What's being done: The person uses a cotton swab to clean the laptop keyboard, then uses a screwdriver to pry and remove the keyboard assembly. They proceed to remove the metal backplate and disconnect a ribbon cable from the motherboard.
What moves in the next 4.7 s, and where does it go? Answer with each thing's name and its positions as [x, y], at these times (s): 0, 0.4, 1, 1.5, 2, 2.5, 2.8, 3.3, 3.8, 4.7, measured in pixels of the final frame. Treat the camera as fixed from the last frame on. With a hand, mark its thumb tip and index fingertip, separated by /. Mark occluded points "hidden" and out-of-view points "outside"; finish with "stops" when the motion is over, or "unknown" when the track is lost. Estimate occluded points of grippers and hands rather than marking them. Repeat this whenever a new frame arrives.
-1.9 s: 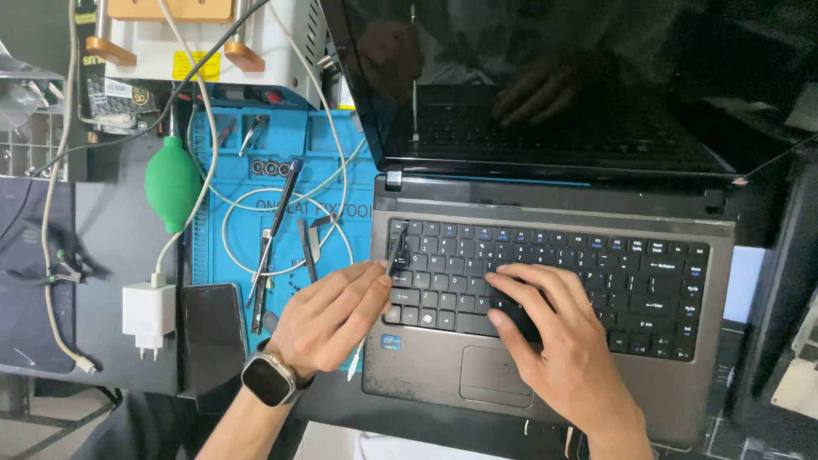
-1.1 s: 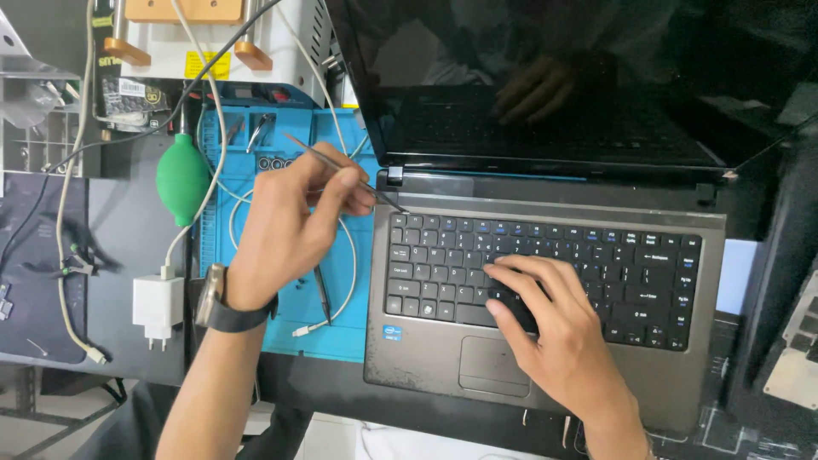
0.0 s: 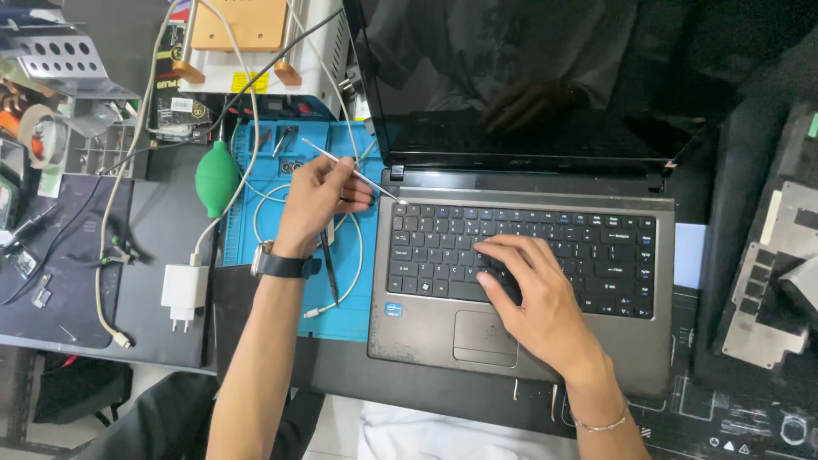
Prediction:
right hand: [483, 277]/[481, 250] [483, 278]/[481, 249] [483, 276]/[481, 249] [483, 276]/[481, 247] [396, 249]/[390, 200] [371, 223]/[387, 185] [386, 226]/[399, 198] [371, 225]/[399, 199] [381, 207]/[396, 195] [393, 218]/[385, 192]

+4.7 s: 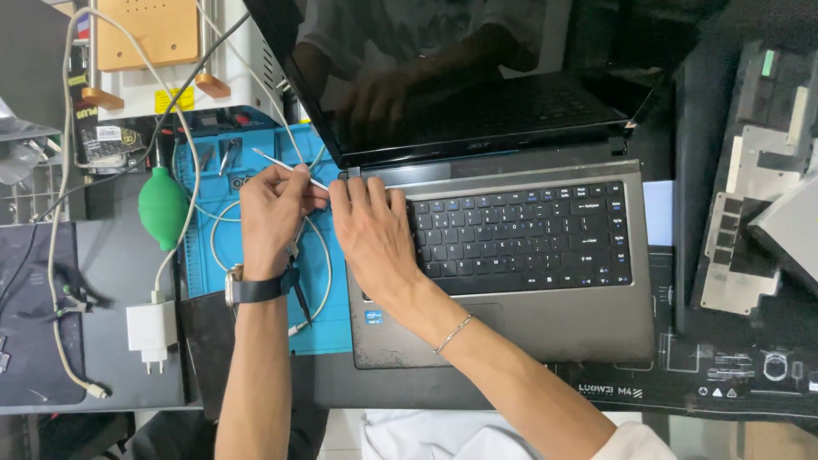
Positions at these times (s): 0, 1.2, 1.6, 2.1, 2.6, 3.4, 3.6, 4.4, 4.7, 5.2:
thin metal pry tool: [302, 176] [246, 226] [216, 260] [371, 268] [362, 236] [417, 270] [409, 271] [396, 264] [354, 233] [395, 265]
left hand: [303, 164]/[310, 182] [245, 215]/[240, 220] [204, 254]/[208, 259] [371, 276]/[368, 257] [380, 234]/[381, 216] [408, 284]/[416, 255] [400, 283]/[406, 258] [392, 281]/[400, 248] [379, 229]/[387, 213] [394, 277]/[397, 245]
right hand: [354, 222]/[340, 197] [341, 217]/[342, 199] [313, 193]/[350, 203] [303, 154]/[331, 191] [308, 156]/[353, 210] [313, 157]/[341, 200] [312, 160]/[342, 199] [314, 156]/[339, 197] stops

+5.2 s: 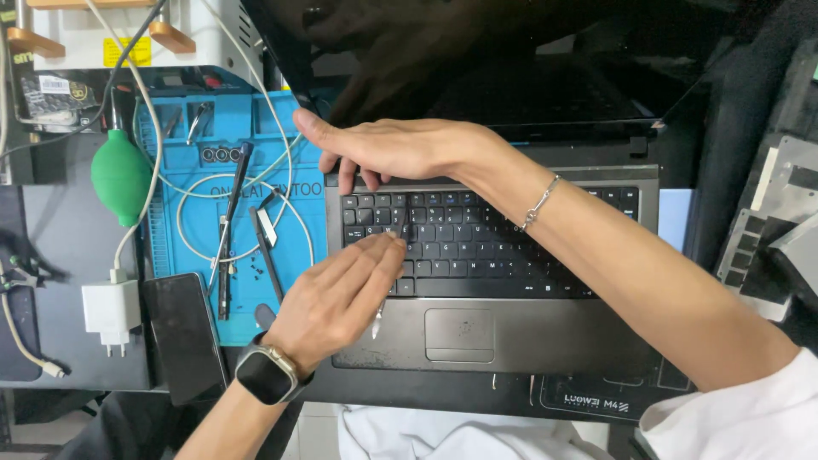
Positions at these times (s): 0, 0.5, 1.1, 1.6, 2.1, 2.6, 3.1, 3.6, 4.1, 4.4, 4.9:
thin metal pry tool: [394, 262] [387, 252] [383, 268] [359, 270] [326, 225] [323, 189] [316, 162] [327, 168] [337, 167] [304, 164] [259, 182]
black laptop keyboard: [489, 243] [489, 243] [489, 243] [489, 243] [489, 243] [489, 243] [489, 243] [489, 243] [489, 243] [507, 239] [507, 243]
left hand: [391, 274]/[398, 241] [369, 270]/[399, 224] [388, 270]/[388, 244] [365, 261]/[369, 245] [349, 210]/[358, 205] [341, 182]/[350, 187] [326, 154]/[342, 175] [324, 155]/[345, 170] [328, 150]/[346, 169] [300, 149]/[322, 167] [249, 190]/[257, 173]
right hand: [303, 126]/[336, 170] [292, 123]/[337, 171] [300, 135]/[336, 186] [302, 141]/[341, 196] [305, 140]/[345, 200] [298, 133]/[358, 212] [293, 123]/[366, 199] [350, 142]/[377, 148] [454, 253]/[469, 180] [454, 258]/[478, 188] [458, 263]/[481, 201]

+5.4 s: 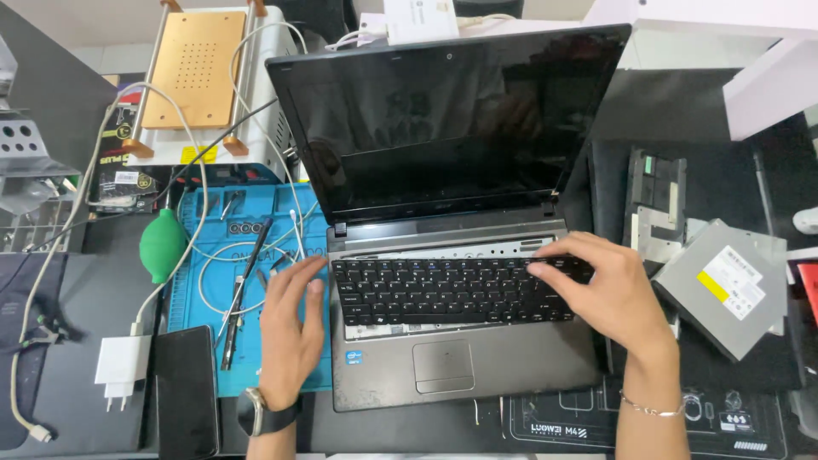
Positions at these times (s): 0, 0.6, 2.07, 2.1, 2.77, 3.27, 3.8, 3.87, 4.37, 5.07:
black laptop keyboard: [458, 291] [462, 306] [503, 414] [507, 413] [470, 424] [455, 416] outside outside outside [396, 381]
left hand: [318, 281]/[322, 261] [340, 308]/[335, 299] [349, 365]/[326, 308] [347, 366]/[324, 303] [317, 411]/[313, 382] [328, 398]/[336, 388] outside outside [290, 413]/[293, 399] [269, 367]/[256, 364]
right hand: [532, 273]/[543, 256] [579, 296]/[583, 284] unknown

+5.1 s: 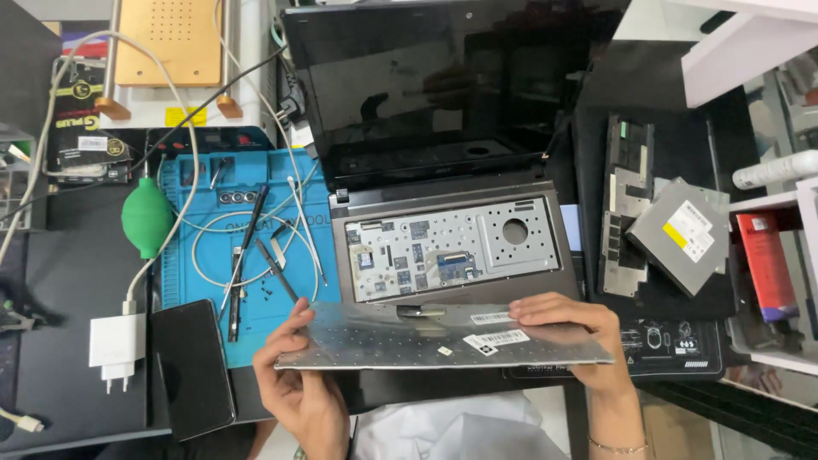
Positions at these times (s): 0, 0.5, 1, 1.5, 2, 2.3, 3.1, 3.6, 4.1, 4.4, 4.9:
black laptop keyboard: [445, 337] [414, 314] [528, 253] [656, 199] [690, 209] stops
gray laptop top cover with touchpad and metal plate: [460, 285] [460, 285] [460, 285] [460, 285] [460, 285] [460, 285] [472, 275] [469, 285] [476, 285] [475, 309] [527, 301]
left hand: [311, 341]/[299, 340] [298, 316]/[309, 306] [442, 203]/[440, 200] [580, 135]/[570, 122] [618, 157]/[611, 123] [467, 253]/[459, 226] [377, 271]/[355, 252] [400, 296]/[395, 265] [372, 294]/[342, 269] [344, 303]/[325, 287] [376, 304]/[354, 277]
right hand: [549, 347]/[527, 317] [524, 275]/[503, 284] [624, 295]/[596, 283] [720, 267]/[699, 255] [739, 300]/[703, 319] [608, 252]/[620, 238] [572, 223]/[587, 217] [568, 231]/[565, 221] [588, 293]/[570, 249] [603, 339]/[588, 275] [682, 358]/[642, 311]

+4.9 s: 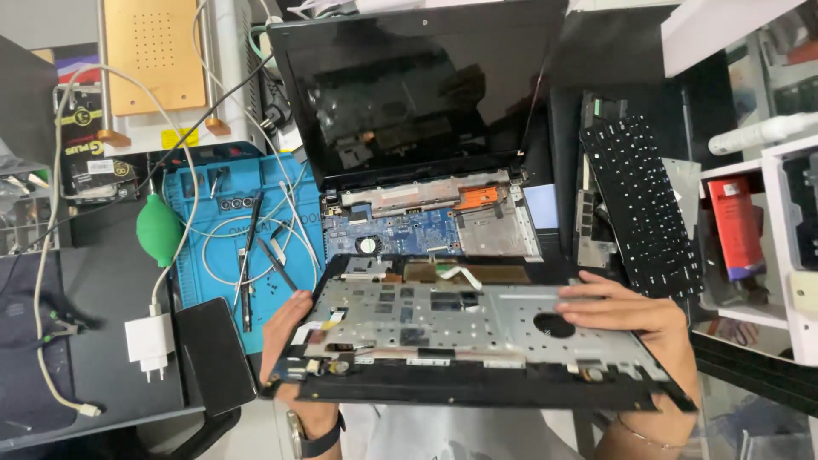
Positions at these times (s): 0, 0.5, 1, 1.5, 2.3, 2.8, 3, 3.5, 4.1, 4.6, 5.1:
gray laptop top cover with touchpad and metal plate: [467, 313] [457, 308] [447, 332] [643, 245] [636, 198] [635, 197] [642, 195] [659, 186] stops
left hand: [324, 326]/[305, 301] [322, 327]/[309, 304] [304, 378]/[254, 339] [399, 226]/[390, 195] [442, 296]/[436, 267] [446, 330]/[436, 290] [442, 338]/[438, 293] [433, 345]/[434, 312] [383, 346]/[362, 322] stops
right hand: [594, 365]/[569, 320] [609, 375]/[570, 327] [657, 404]/[619, 375] [796, 338]/outside [722, 270]/[711, 254] [714, 292]/[701, 314] [713, 292]/[697, 315] [488, 330]/[492, 264] [482, 331]/[482, 303] [485, 313]/[489, 307] [483, 312]/[483, 302]

